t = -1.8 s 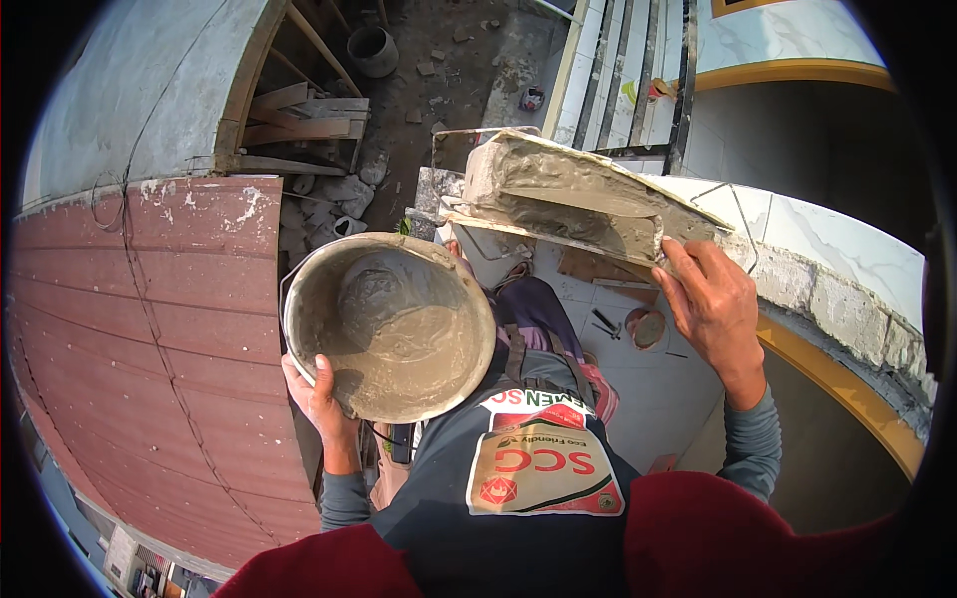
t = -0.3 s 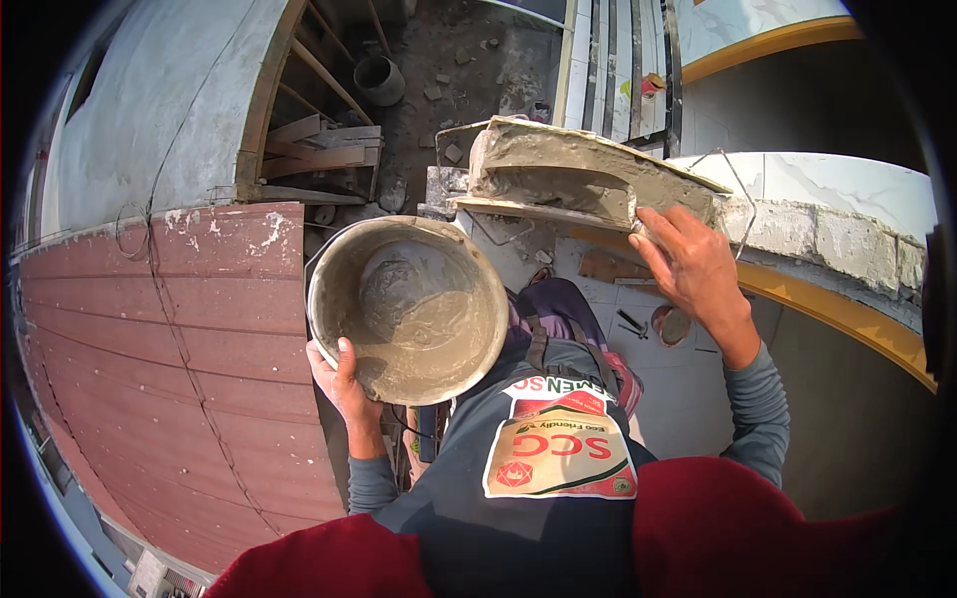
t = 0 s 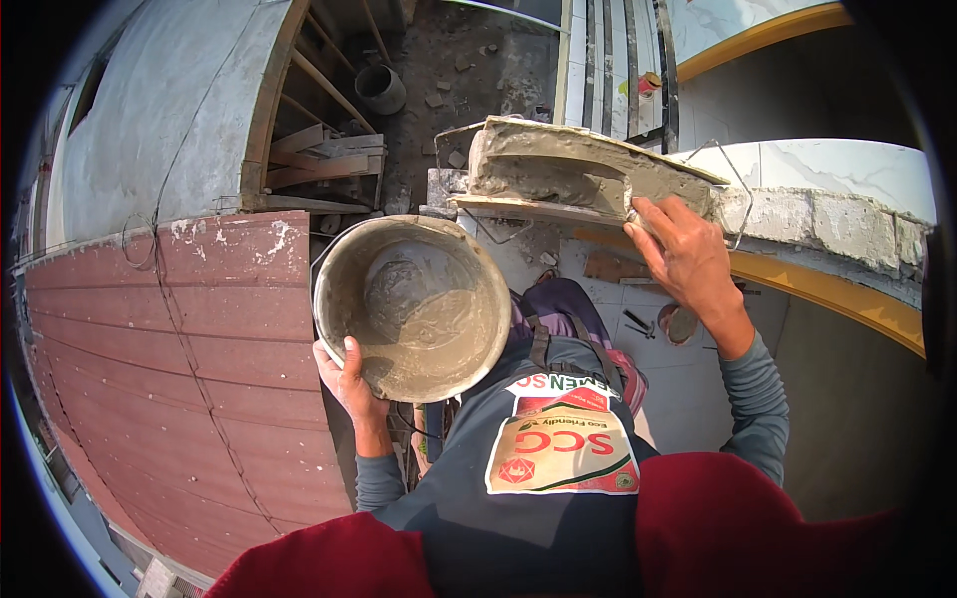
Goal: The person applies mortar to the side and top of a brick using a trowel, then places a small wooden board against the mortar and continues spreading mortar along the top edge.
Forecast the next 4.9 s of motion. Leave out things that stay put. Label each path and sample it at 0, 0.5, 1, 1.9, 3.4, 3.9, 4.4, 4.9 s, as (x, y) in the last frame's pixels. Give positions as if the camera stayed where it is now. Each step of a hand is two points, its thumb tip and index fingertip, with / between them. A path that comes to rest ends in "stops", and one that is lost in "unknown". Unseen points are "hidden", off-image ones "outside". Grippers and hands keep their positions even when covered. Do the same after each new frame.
masonry trowel with wooden handle: (592, 173) (624, 196) (628, 198) (626, 205) (610, 180) (607, 164) (621, 182) (674, 212)
right hand: (637, 230)/(641, 204) (662, 250)/(667, 224) (664, 256)/(670, 232) (668, 238)/(678, 264) (642, 213)/(648, 187) (638, 207)/(645, 181) (655, 223)/(663, 197) (710, 254)/(719, 263)

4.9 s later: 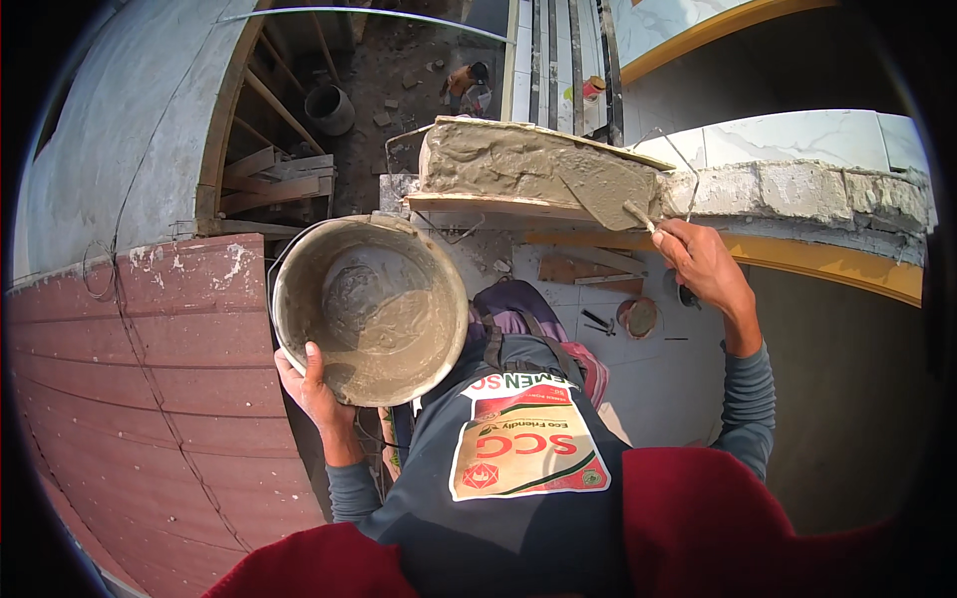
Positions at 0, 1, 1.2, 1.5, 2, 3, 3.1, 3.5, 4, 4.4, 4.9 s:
masonry trowel with wooden handle: (619, 197) (558, 168) (551, 161) (539, 163) (538, 172) (524, 156) (520, 148) (531, 161) (490, 134) (444, 130) (428, 131)
left hand: (310, 340)/(301, 337) (313, 340)/(303, 337) (314, 338)/(305, 337) (315, 337)/(307, 336) (317, 335)/(307, 333) (320, 336)/(311, 337) (320, 336)/(311, 338) (319, 337)/(310, 338) (320, 340)/(309, 339) (323, 350)/(310, 347) (320, 358)/(307, 356)
right hand: (659, 233)/(669, 242) (598, 225)/(602, 201) (594, 221)/(598, 195) (582, 204)/(586, 179) (584, 218)/(585, 190) (577, 193)/(574, 165) (579, 190)/(573, 162) (601, 202)/(590, 175) (579, 131)/(561, 115) (514, 80)/(494, 78) (489, 68)/(463, 70)

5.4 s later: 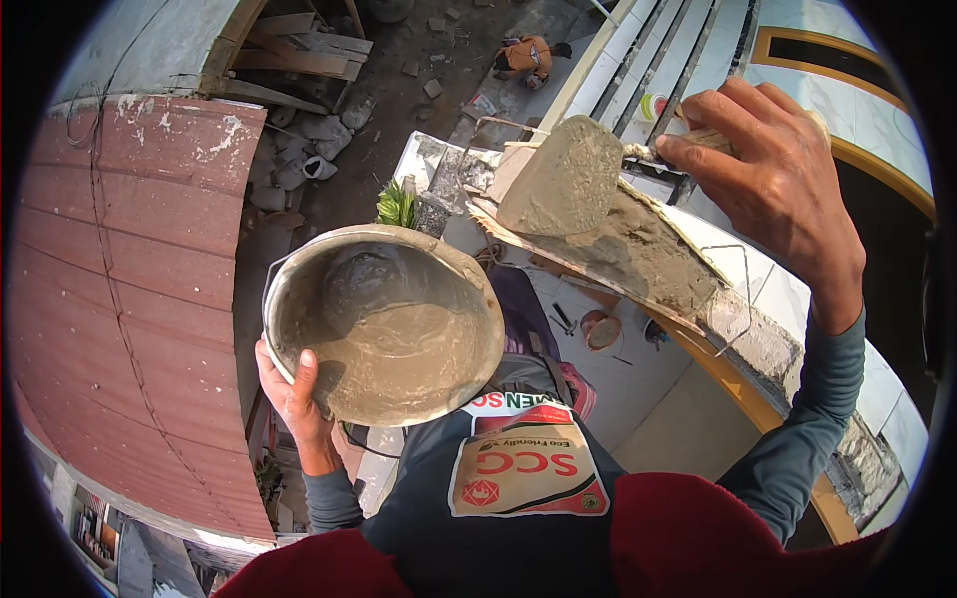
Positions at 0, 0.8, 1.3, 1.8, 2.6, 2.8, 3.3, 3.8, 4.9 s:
masonry trowel with wooden handle: (583, 170) (571, 165) (592, 180) (559, 181) (553, 203) (557, 205) (548, 204) (545, 206) (534, 211)
right hand: (701, 160)/(676, 146) (690, 148)/(666, 135) (714, 172)/(686, 151) (676, 180)/(648, 140) (648, 166)/(633, 159) (651, 166)/(636, 158) (627, 175)/(624, 177) (627, 176)/(622, 174) (655, 203)/(616, 175)

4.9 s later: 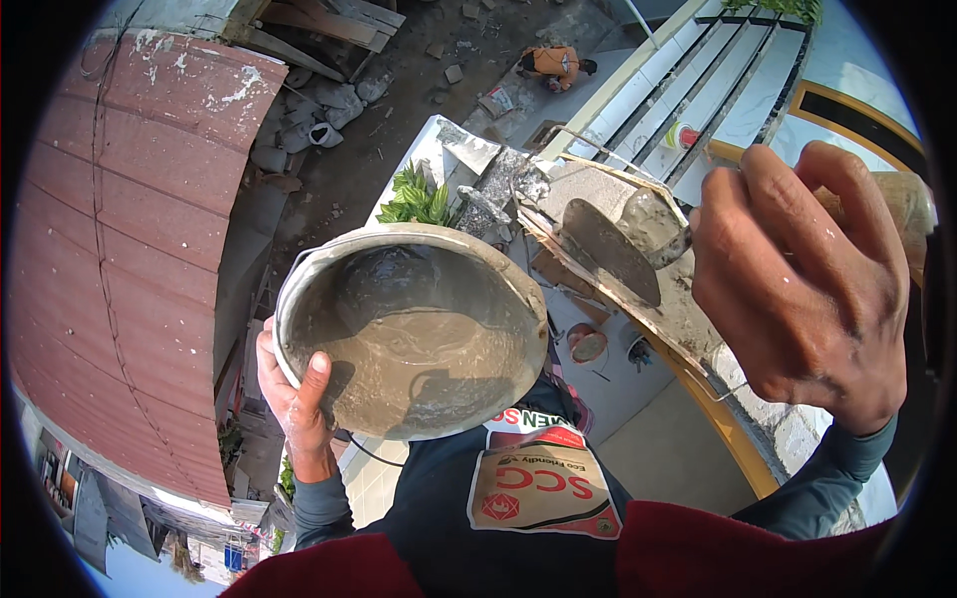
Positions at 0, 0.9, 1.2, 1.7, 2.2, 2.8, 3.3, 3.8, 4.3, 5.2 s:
masonry trowel with wooden handle: (628, 244) (623, 173) (631, 189) (613, 202) (588, 210) (587, 160) (594, 185) (677, 226) (653, 274) (650, 278)
right hand: (743, 264)/(726, 233) (751, 192)/(719, 160) (746, 202)/(721, 173) (708, 196)/(699, 174) (672, 188)/(679, 188) (687, 158)/(678, 144) (707, 175)/(693, 162) (795, 262)/(780, 212) (766, 289)/(739, 261) (761, 304)/(752, 273)

